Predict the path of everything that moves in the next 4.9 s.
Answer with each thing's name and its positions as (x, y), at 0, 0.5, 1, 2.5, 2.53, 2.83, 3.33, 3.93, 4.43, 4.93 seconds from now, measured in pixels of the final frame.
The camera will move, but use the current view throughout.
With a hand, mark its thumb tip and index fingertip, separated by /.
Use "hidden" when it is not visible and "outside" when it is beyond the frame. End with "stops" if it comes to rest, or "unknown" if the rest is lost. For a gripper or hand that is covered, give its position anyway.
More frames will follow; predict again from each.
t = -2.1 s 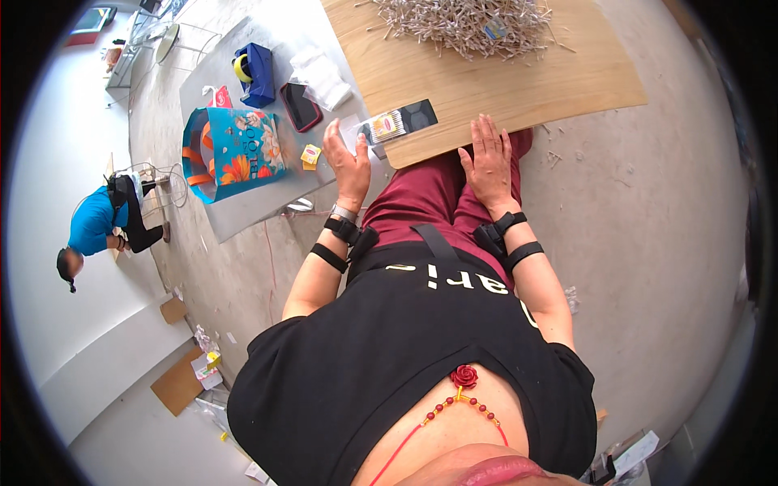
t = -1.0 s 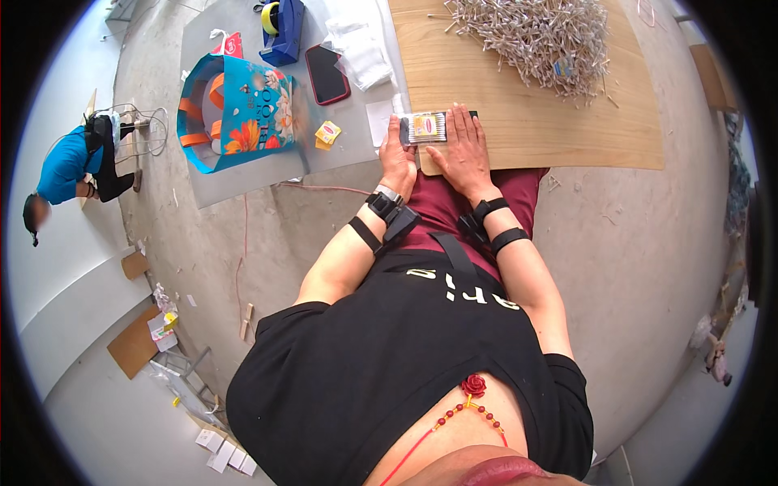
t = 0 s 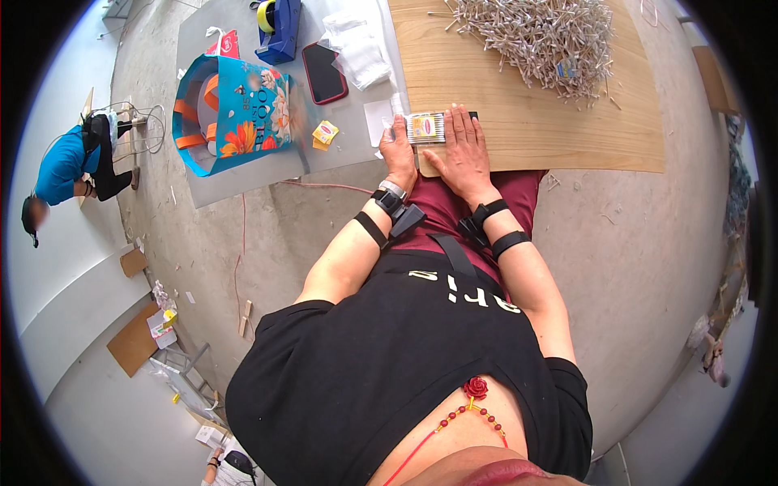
left hand: (395, 116)/(406, 121) (399, 116)/(408, 119) (378, 121)/(396, 124) (388, 153)/(387, 164) (387, 153)/(386, 164) (383, 152)/(382, 156) (376, 157)/(376, 167) (366, 170)/(367, 179) (439, 132)/(438, 130) (508, 45)/(508, 14)

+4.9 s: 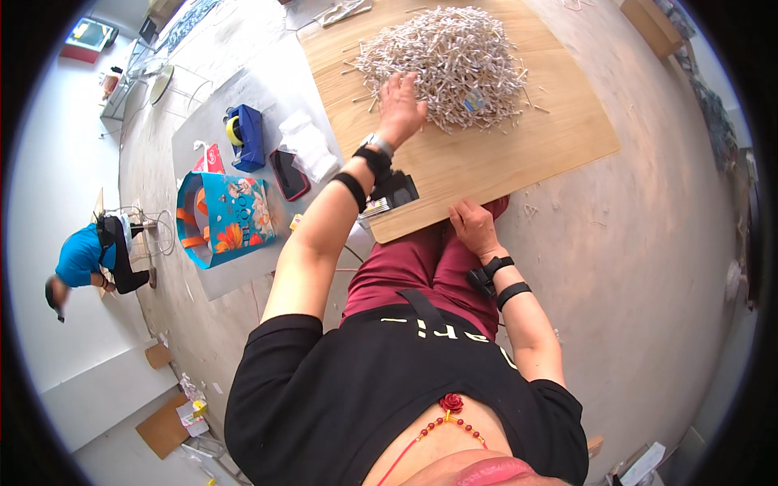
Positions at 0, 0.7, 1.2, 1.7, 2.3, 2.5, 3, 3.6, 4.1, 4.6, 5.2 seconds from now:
left hand: (423, 104)/(414, 75) (418, 137)/(419, 127) (400, 121)/(400, 109) (399, 168)/(395, 152) (405, 187)/(403, 176) (420, 183)/(420, 171) (420, 181)/(418, 178) (428, 156)/(433, 149) (435, 157)/(435, 153) (422, 169)/(417, 160) (414, 164)/(404, 159)
right hand: (450, 209)/(456, 212) (452, 210)/(457, 212) (451, 208)/(456, 209) (441, 186)/(446, 181) (447, 180)/(451, 176) (450, 191)/(454, 187) (445, 198)/(448, 191) (464, 173)/(468, 170) (450, 184)/(452, 180) (449, 175)/(450, 166) (434, 174)/(437, 168)

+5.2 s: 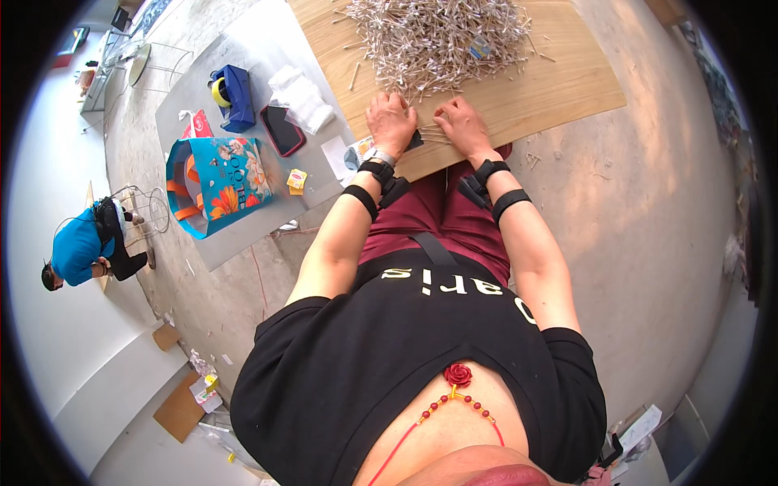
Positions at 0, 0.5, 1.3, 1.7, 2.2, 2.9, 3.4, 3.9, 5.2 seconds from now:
left hand: (414, 110)/(403, 106) (404, 116)/(398, 115) (423, 117)/(420, 113) (427, 123)/(426, 119) (424, 105)/(415, 99) (410, 107)/(403, 105) (409, 113)/(407, 112) (411, 103)/(410, 97) (405, 95)/(403, 93)
right hand: (436, 120)/(438, 114) (441, 113)/(445, 108) (464, 114)/(465, 111) (464, 115)/(466, 111) (433, 105)/(433, 96) (451, 112)/(453, 110) (449, 119)/(450, 116) (460, 98)/(463, 91) (452, 100)/(458, 99)

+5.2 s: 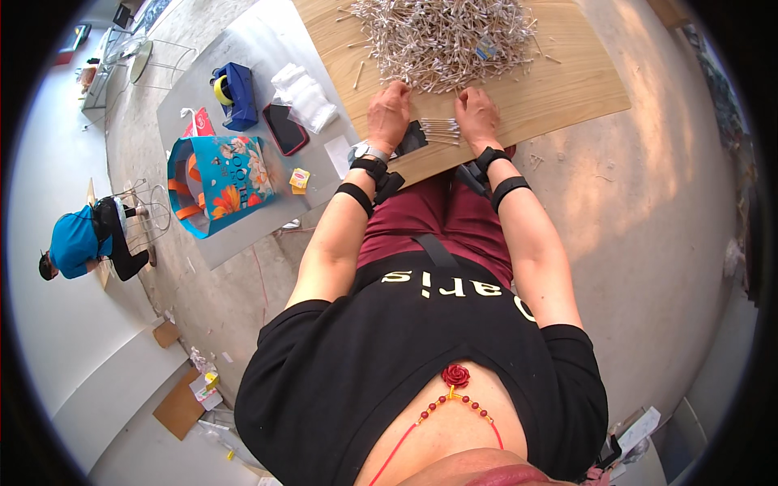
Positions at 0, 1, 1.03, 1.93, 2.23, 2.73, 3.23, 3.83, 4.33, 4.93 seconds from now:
left hand: (408, 95)/(406, 92) (423, 106)/(421, 104) (422, 106)/(420, 104) (423, 104)/(420, 100) (422, 106)/(419, 103) (430, 108)/(427, 107) (431, 113)/(428, 110) (445, 101)/(441, 92) (456, 104)/(447, 98) (449, 108)/(445, 106)
right hand: (456, 100)/(462, 99) (456, 115)/(454, 113) (456, 115)/(453, 112) (445, 114)/(446, 110) (449, 113)/(450, 108) (450, 106)/(456, 102) (446, 99)/(460, 97) (456, 97)/(455, 91) (477, 101)/(484, 88) (486, 103)/(489, 101)

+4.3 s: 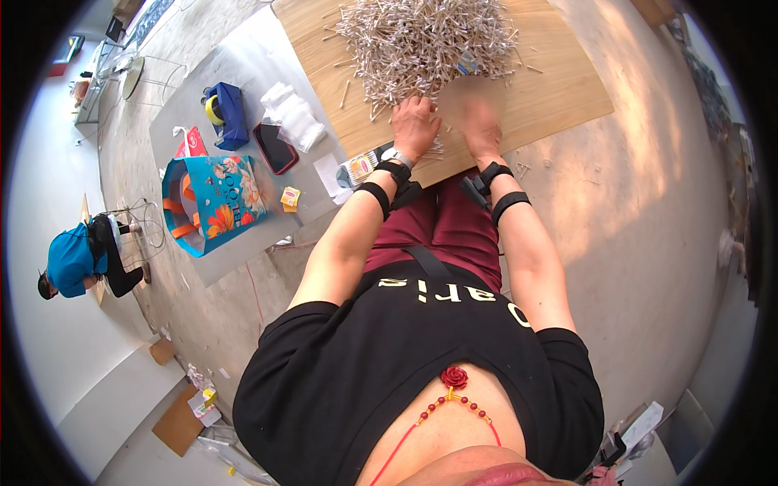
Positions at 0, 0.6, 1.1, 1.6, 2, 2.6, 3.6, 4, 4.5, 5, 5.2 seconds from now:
left hand: (441, 119)/(432, 113) (435, 123)/(431, 121) (409, 118)/(407, 118) (411, 130)/(414, 128) (425, 158)/(417, 125) (389, 123)/(380, 113) (422, 136)/(416, 124) (433, 156)/(426, 128) (432, 161)/(389, 123) (429, 159)/(395, 125) (428, 158)/(399, 126)
right hand: (462, 114)/(468, 102) (470, 117)/(473, 114) (448, 117)/(447, 112) (434, 123)/(432, 120) (447, 129)/(443, 124) (451, 136)/(447, 127) (451, 136)/(447, 126) (451, 135)/(447, 126) (436, 149)/(451, 120) (428, 154)/(448, 120) (425, 155)/(446, 120)

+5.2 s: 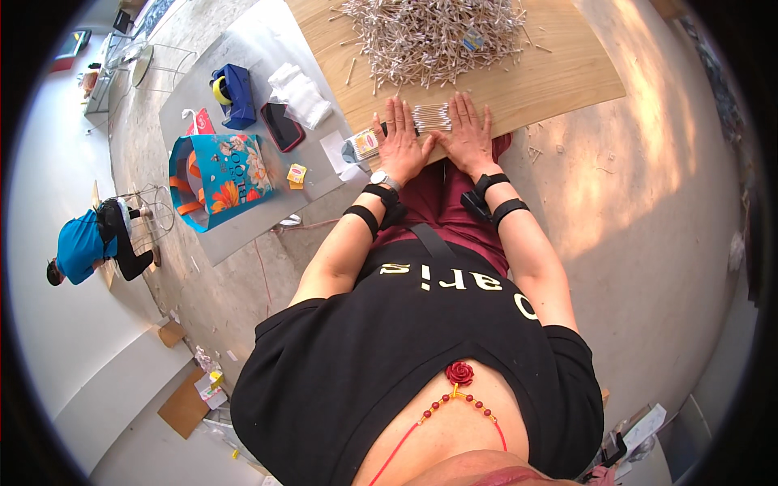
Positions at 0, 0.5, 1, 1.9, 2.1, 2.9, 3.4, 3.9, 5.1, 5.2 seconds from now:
left hand: (434, 136)/(404, 104) (432, 137)/(404, 102) (431, 137)/(407, 102) (434, 138)/(405, 102) (443, 146)/(418, 103) stops

